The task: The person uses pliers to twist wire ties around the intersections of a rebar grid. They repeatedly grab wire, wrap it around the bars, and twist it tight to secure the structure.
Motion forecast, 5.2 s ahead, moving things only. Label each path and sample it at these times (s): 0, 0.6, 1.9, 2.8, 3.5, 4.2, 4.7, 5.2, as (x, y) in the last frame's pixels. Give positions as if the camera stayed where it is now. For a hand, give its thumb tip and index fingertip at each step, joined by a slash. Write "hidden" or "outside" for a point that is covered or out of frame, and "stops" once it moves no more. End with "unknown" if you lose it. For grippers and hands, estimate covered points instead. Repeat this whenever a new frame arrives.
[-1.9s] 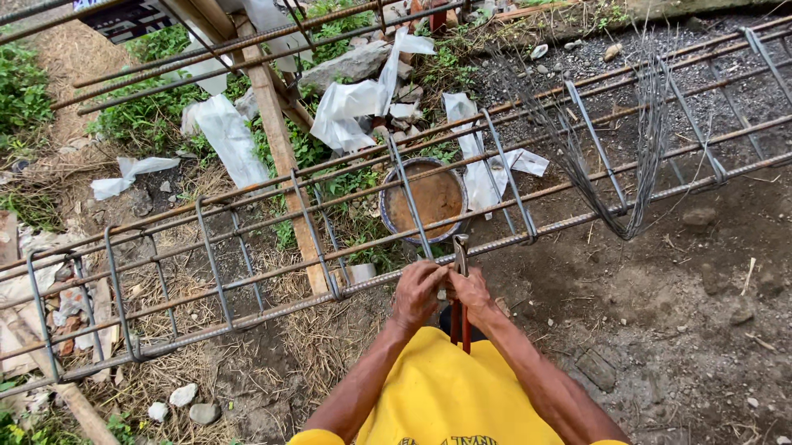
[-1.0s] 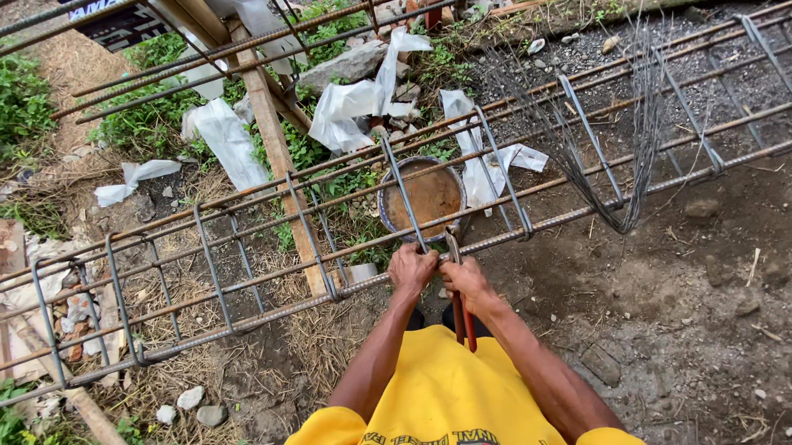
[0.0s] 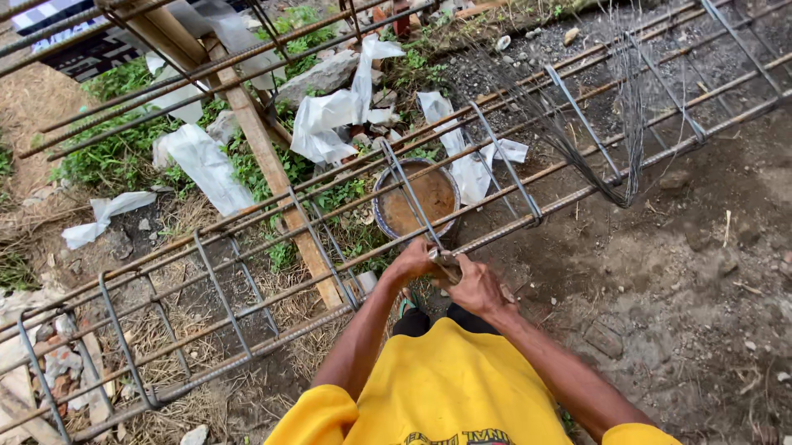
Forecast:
red-handled pliers: (468, 279) (476, 273) (459, 310) (476, 319) (484, 319) (493, 307) (492, 319) (496, 315)
left hand: (449, 262)/(445, 264) (453, 260)/(449, 245) (447, 254)/(441, 240) (439, 287)/(445, 284) (476, 272)/(470, 272) (493, 266)/(487, 278) (490, 271)/(492, 287) (479, 271)/(487, 288)
right hand: (442, 277)/(451, 262) (462, 276)/(463, 259) (443, 308)/(436, 286) (469, 316)/(454, 305) (472, 322)/(478, 308) (502, 325)/(506, 322) (507, 334)/(495, 339) (489, 343)/(510, 349)

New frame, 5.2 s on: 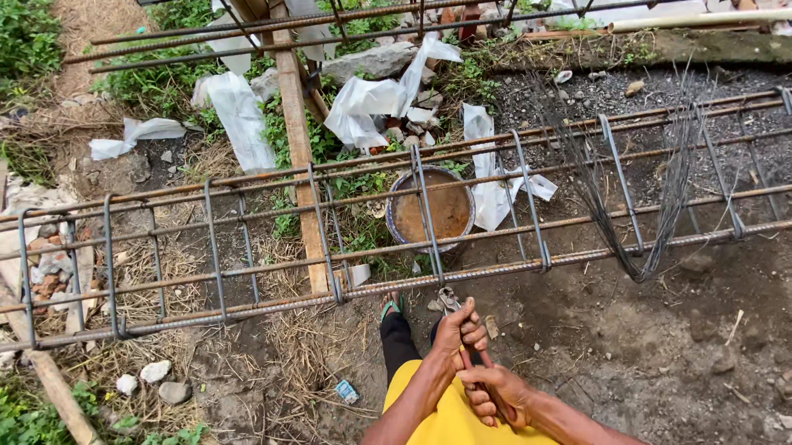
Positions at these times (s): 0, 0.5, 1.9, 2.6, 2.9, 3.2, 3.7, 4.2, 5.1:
red-handled pliers: (474, 350) (522, 318) (572, 323) (555, 310) (619, 291) (715, 292) (622, 307) (619, 281) (584, 242)
short piece of tie wire: hidden hidden (546, 297) (516, 284) (515, 228) (522, 226) (523, 223) (519, 217) (518, 213)
left hand: (470, 300)/(473, 320) (507, 276)/(519, 284) (541, 263)/(545, 247) (499, 247)/(515, 259) (512, 232)/(513, 239) (524, 222)/(523, 229) (522, 222)/(517, 236) (521, 221)/(524, 224) (519, 215)/(516, 214)
right hand: (458, 375)/(477, 387) (509, 343)/(524, 361) (553, 318)/(552, 310) (538, 305)/(529, 299) (602, 281)/(594, 270) (684, 266)/(683, 255) (594, 294)/(592, 270) (589, 277)/(576, 257) (565, 253)/(554, 238)

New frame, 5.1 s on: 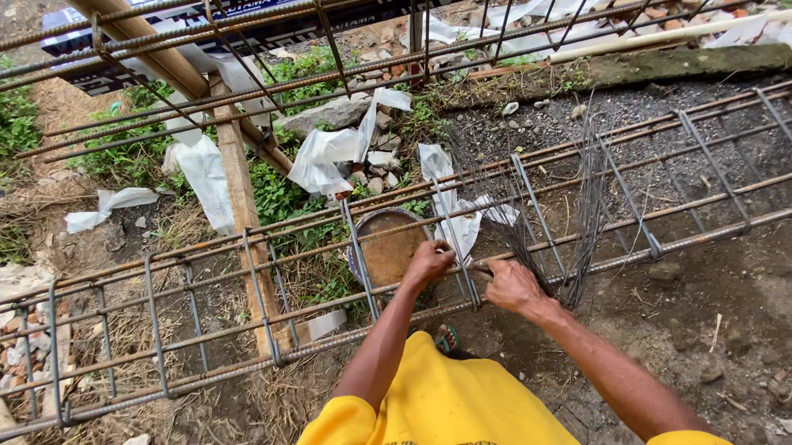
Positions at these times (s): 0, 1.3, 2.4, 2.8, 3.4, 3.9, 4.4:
red-handled pliers: (510, 279) (496, 297) (491, 298) (493, 298) (483, 280) (503, 286) (504, 286)
left hand: (456, 255)/(454, 255) (456, 255)/(459, 259) (466, 258)/(451, 257) (468, 261)/(456, 270) (465, 265)/(463, 274) (466, 266)/(456, 270) (458, 284)/(458, 285)
right hand: (492, 292)/(485, 277) (476, 272)/(479, 280) (474, 267)/(475, 273) (473, 264)/(475, 270) (460, 281)/(469, 274) (479, 286)/(467, 271) (484, 285)/(472, 268)

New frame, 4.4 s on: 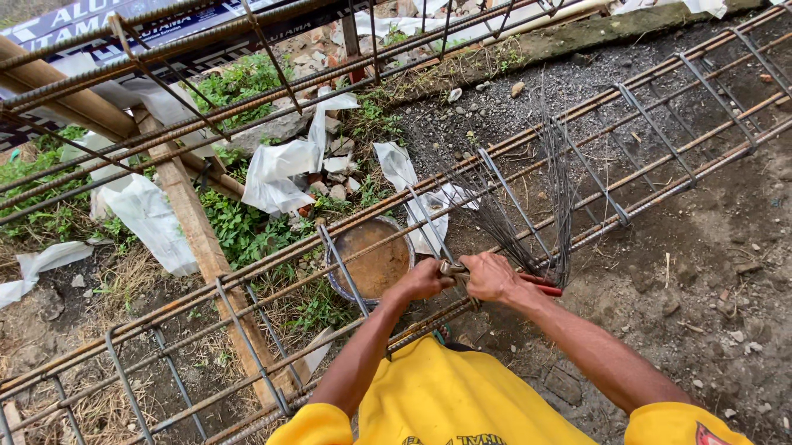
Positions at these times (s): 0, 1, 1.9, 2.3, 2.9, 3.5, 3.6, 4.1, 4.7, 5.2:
red-handled pliers: (497, 278) (499, 291) (506, 299) (503, 297) (493, 282) (495, 293) (499, 295) (481, 281) (500, 301) (499, 296)
left hand: (454, 287)/(453, 287) (455, 281)/(446, 284) (459, 268)/(462, 280) (456, 288)/(446, 281) (453, 289)/(441, 284) (455, 284)/(452, 282) (457, 279)/(454, 276) (460, 265)/(450, 262) (460, 267)/(450, 249) (459, 265)/(444, 246)
right hand: (478, 282)/(462, 266) (468, 276)/(471, 278) (474, 282)/(478, 288) (473, 279)/(476, 284) (476, 275)/(475, 281) (467, 272)/(469, 279) (466, 273)/(469, 282) (468, 280)/(467, 288) (474, 280)/(472, 284) (478, 275)/(476, 279)

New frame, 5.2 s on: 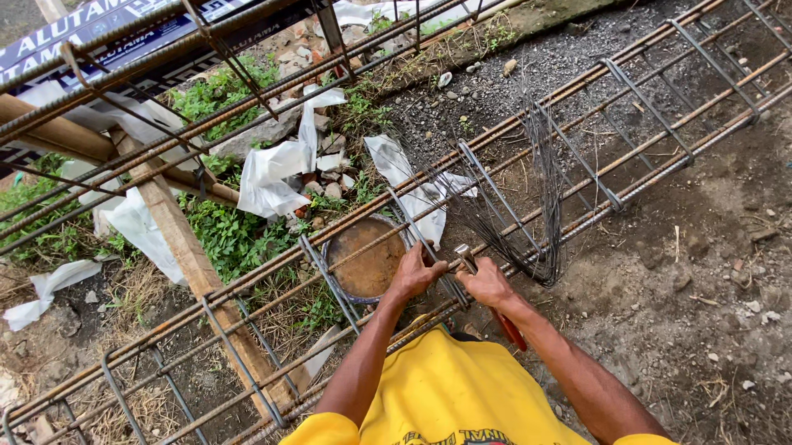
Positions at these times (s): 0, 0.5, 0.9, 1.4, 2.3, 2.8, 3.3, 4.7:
red-handled pliers: (490, 294) (474, 280) (489, 289) (483, 285) (496, 290) (469, 283) (434, 265) (462, 265)
left hand: (446, 266)/(431, 247) (448, 267)/(440, 269) (441, 271)/(443, 270) (439, 271)/(443, 269) (445, 283)/(436, 289) (446, 280)/(438, 285) (435, 284)/(437, 280) (444, 278)/(441, 287)
right hand: (468, 275)/(467, 278) (462, 279)/(458, 278) (457, 294)/(453, 271) (453, 286)/(458, 277) (464, 274)/(465, 279) (456, 289)/(453, 292) (433, 283)/(447, 275) (443, 273)/(454, 271)

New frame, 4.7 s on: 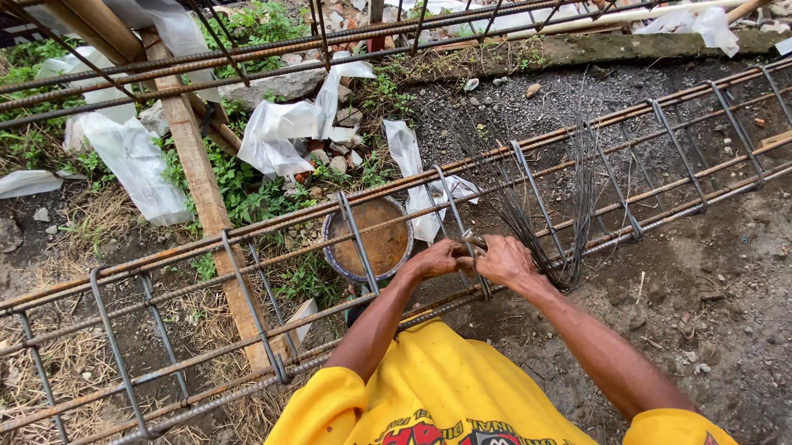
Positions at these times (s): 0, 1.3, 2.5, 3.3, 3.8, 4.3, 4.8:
red-handled pliers: (493, 255) (572, 303) (528, 245) (511, 239) (517, 244) stops
left hand: (474, 264)/(467, 272) (482, 280)/(475, 266) (466, 261)/(467, 264) (464, 259)/(467, 264) (466, 274)/(469, 271) (467, 287)/(475, 284) (480, 292)/(485, 287)
right hand: (474, 259)/(481, 260) (550, 305)/(542, 273) (525, 258)/(507, 233) (506, 259)/(499, 238) (514, 259)/(504, 234) (520, 257)/(523, 246) (512, 259)/(520, 247)

